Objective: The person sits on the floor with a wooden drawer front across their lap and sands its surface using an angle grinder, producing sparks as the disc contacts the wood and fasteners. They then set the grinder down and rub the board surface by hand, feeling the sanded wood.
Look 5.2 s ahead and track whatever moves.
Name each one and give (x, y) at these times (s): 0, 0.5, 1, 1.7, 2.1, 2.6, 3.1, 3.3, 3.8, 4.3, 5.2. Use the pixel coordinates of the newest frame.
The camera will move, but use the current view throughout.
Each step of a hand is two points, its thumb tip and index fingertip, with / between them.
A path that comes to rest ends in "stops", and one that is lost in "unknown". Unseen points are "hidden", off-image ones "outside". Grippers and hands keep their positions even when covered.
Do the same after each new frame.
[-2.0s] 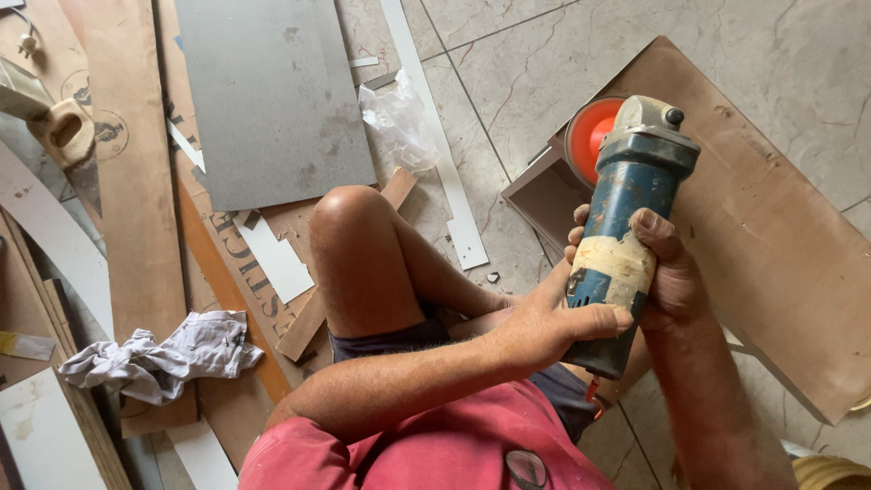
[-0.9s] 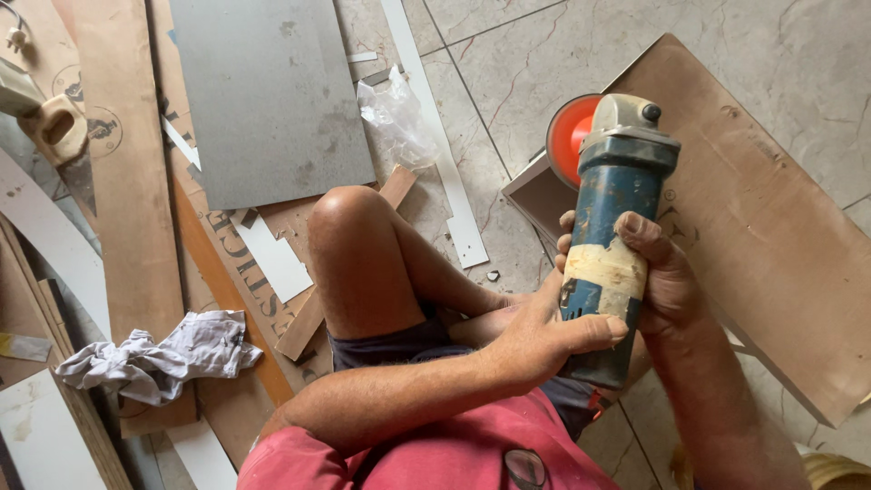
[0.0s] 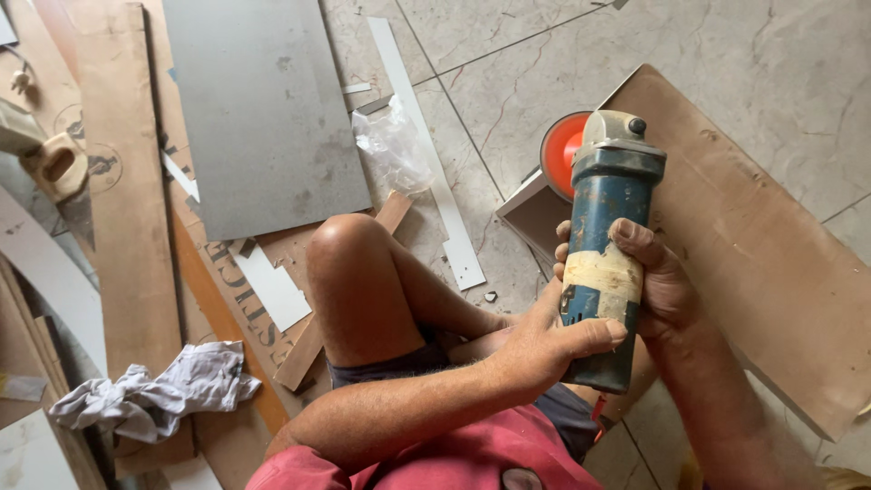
blue angle grinder with orange disc: (608, 238) (642, 204) (666, 179) (606, 215) (599, 231) (675, 162) (650, 180) (602, 216) (633, 201) (680, 159) (648, 211)
left hand: (614, 326)/(604, 281) (646, 283)/(640, 252) (675, 251)/(662, 224) (613, 296)/(610, 263) (605, 313)/(602, 280) (684, 234)/(675, 215) (657, 252)/(653, 230) (608, 296)/(604, 269) (640, 278)/(635, 251) (685, 229)/(675, 211) (660, 291)/(637, 253)
right hand: (624, 226)/(571, 228) (657, 189)/(607, 192) (687, 161)/(630, 169) (621, 201)/(568, 207) (611, 216)/(564, 223) (692, 145)/(643, 145) (669, 161)/(614, 165) (619, 199)/(567, 207) (650, 186)/(596, 193) (700, 141)/(644, 139) (667, 199)/(610, 204)

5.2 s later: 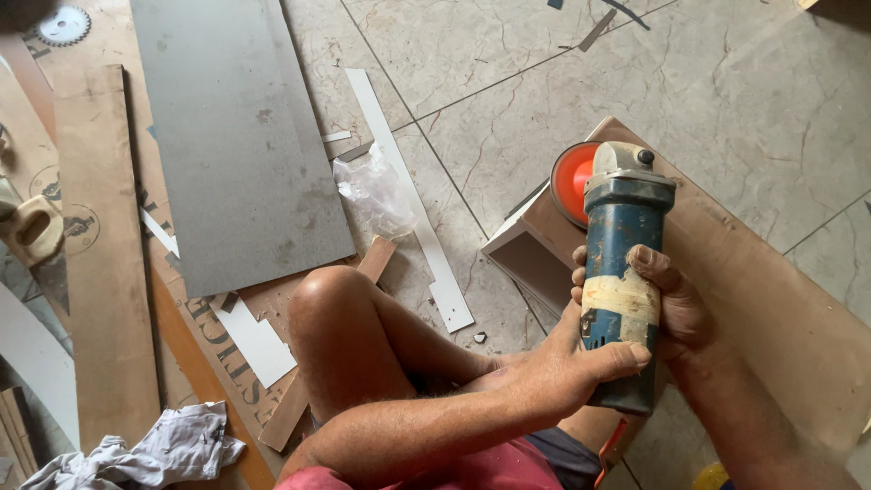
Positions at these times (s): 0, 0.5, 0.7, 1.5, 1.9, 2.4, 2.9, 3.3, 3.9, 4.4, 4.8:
blue angle grinder with orange disc: (623, 263) (632, 250) (609, 269) (641, 340) (526, 334) (643, 397) (595, 358) (552, 338) (744, 476) (567, 336) (509, 301)
left hand: (641, 349)/(617, 302) (643, 334)/(625, 287) (626, 360)/(606, 308) (638, 454)/(635, 396) (512, 441)/(521, 387) outside/(614, 420) (553, 451)/(553, 388) (515, 432)/(520, 387) outside (525, 430)/(536, 372) (474, 396)/(488, 357)
right hand: (640, 253)/(587, 254) (651, 242)/(598, 238) (626, 262)/(573, 259) (658, 336)/(599, 314) (542, 339)/(499, 320) (665, 410)/(607, 369) (621, 376)/(566, 339) (566, 344)/(530, 320) outside/(694, 436) (585, 349)/(545, 315) (518, 306)/(494, 288)

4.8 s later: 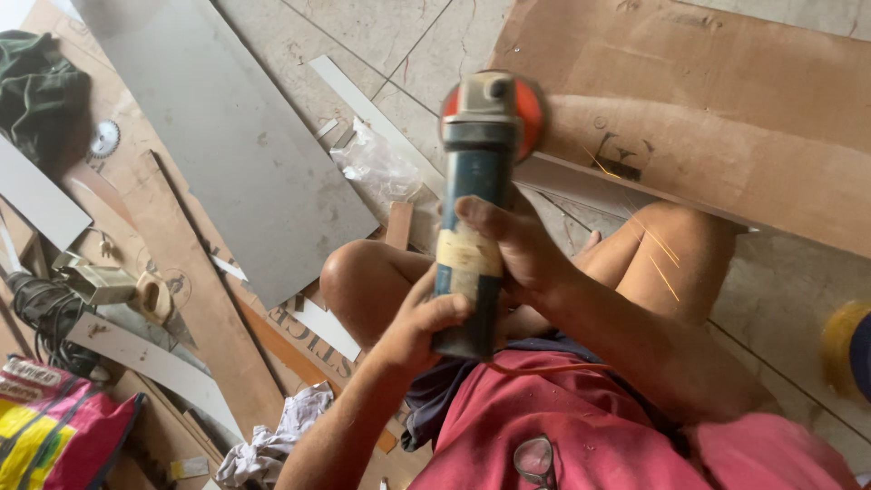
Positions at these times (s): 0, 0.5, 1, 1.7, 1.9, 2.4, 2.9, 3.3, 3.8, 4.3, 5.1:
blue angle grinder with orange disc: (475, 204) (593, 226) (486, 244) (464, 244) (540, 274) (473, 234) (704, 303) (827, 330) (810, 333) (635, 264) (839, 169)
left hand: (464, 301)/(489, 265) (564, 332)/(578, 273) (475, 351)/(497, 299) (456, 342)/(482, 301) (519, 384)/(535, 317) (467, 332)/(491, 301) (656, 403)/(659, 350) (764, 424)/(749, 356) (750, 436)/(741, 373) (591, 365)/(600, 318) (763, 241)/(743, 248)
right hand: (473, 204)/(460, 198) (602, 234)/(560, 221) (485, 249)/(462, 241) (463, 242)/(448, 235) (538, 281)/(507, 265) (486, 236)/(461, 233) (732, 313)/(665, 280) outside/(772, 299) (857, 350)/(766, 299) (658, 278)/(610, 251) (849, 158)/(815, 141)

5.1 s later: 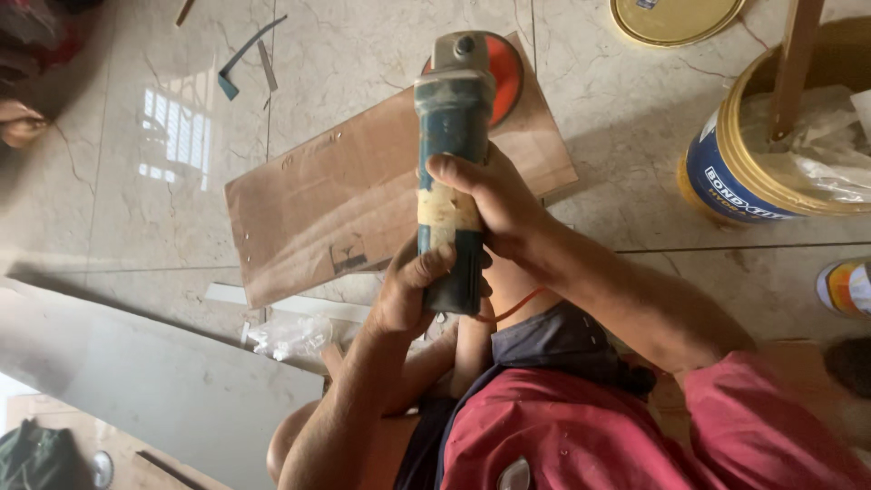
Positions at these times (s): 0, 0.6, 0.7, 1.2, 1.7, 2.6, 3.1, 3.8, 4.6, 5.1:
blue angle grinder with orange disc: (453, 166) (476, 174) (476, 194) (474, 200) (456, 185) (440, 145) (661, 254) (661, 207) (397, 202) (393, 209)
left hand: (442, 250)/(474, 241) (455, 255)/(486, 247) (449, 282)/(484, 267) (435, 288)/(467, 267) (423, 265)/(457, 245) (409, 217)/(442, 207) (516, 263)/(492, 191) (430, 177)/(389, 120) (428, 277)/(435, 225) (412, 281)/(424, 223)
right hand: (440, 164)/(434, 156) (463, 171)/(459, 160) (461, 198)/(457, 184) (457, 211)/(459, 191) (440, 185)/(445, 171) (426, 134)/(430, 131) (676, 259)/(648, 210) (684, 223)/(645, 186) (388, 192)/(390, 202) (378, 197)/(385, 192)

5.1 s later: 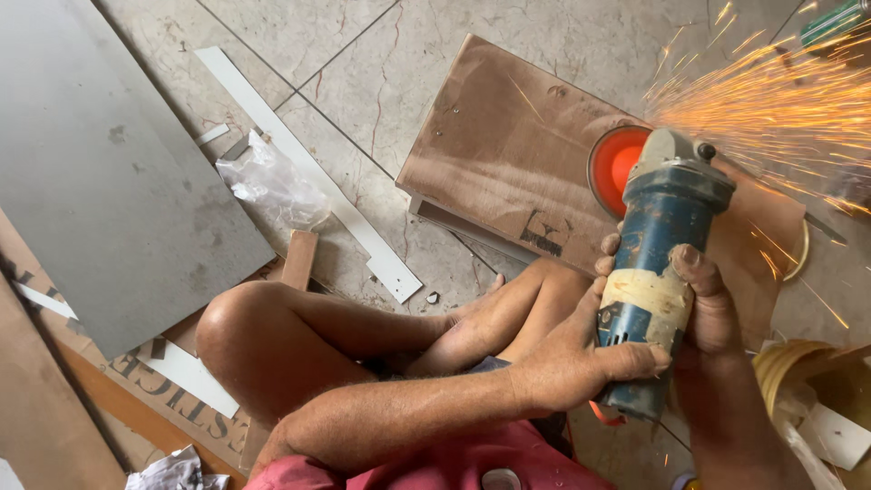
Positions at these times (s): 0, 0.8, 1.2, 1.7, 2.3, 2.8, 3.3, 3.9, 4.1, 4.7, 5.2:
blue angle grinder with orange disc: (659, 261) (645, 262) (582, 241) (526, 227) (528, 233) (588, 283) (706, 348) (717, 323) (699, 341) (645, 339) (686, 324)
left hand: (661, 352)/(651, 289) (644, 360)/(632, 293) (589, 346)/(571, 282) (541, 330)/(525, 266) (544, 335)/(522, 266) (552, 377)/(553, 318) (696, 444)/(656, 343) (679, 406)/(665, 345) (656, 429)/(653, 341) (601, 436)/(603, 354) (495, 301)/(476, 217)
right hand: (683, 251)/(625, 223) (674, 252)/(615, 230) (600, 234)/(545, 224) (536, 219)/(490, 217) (539, 227)/(492, 223) (616, 290)/(563, 257) (725, 353)/(659, 319) (731, 328)/(677, 298) (729, 347)/(655, 313) (666, 351)/(606, 312) (687, 378)/(630, 305)

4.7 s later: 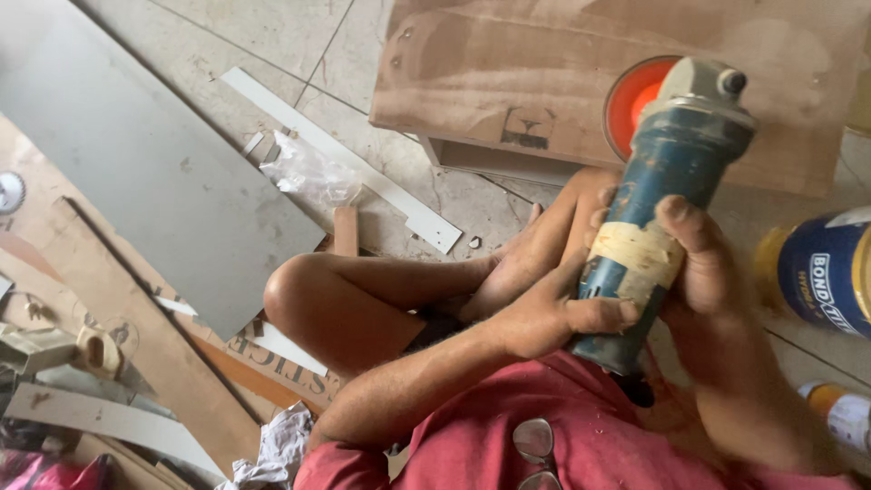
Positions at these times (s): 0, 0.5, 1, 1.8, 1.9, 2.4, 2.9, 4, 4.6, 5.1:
blue angle grinder with orange disc: (657, 204) (681, 166) (815, 286) (715, 228) (690, 223) (515, 199) (460, 204) (729, 259) outside outside
left hand: (621, 312)/(622, 236) (501, 212)/(464, 135) (516, 212)/(496, 135) (422, 161)/(415, 125) (431, 163)/(425, 126) (520, 309)/(481, 226) (474, 311)/(471, 226) (685, 354)/(680, 296) (761, 171)/(818, 68) (780, 182)/(776, 102)
right hand: (671, 205)/(615, 190) (682, 220)/(627, 170) (854, 257)/(795, 221) (739, 264)/(710, 200) (703, 256)/(679, 189) (514, 214)/(498, 181) (463, 205)/(455, 177) (759, 261)/(683, 234) outside outside/(860, 231)

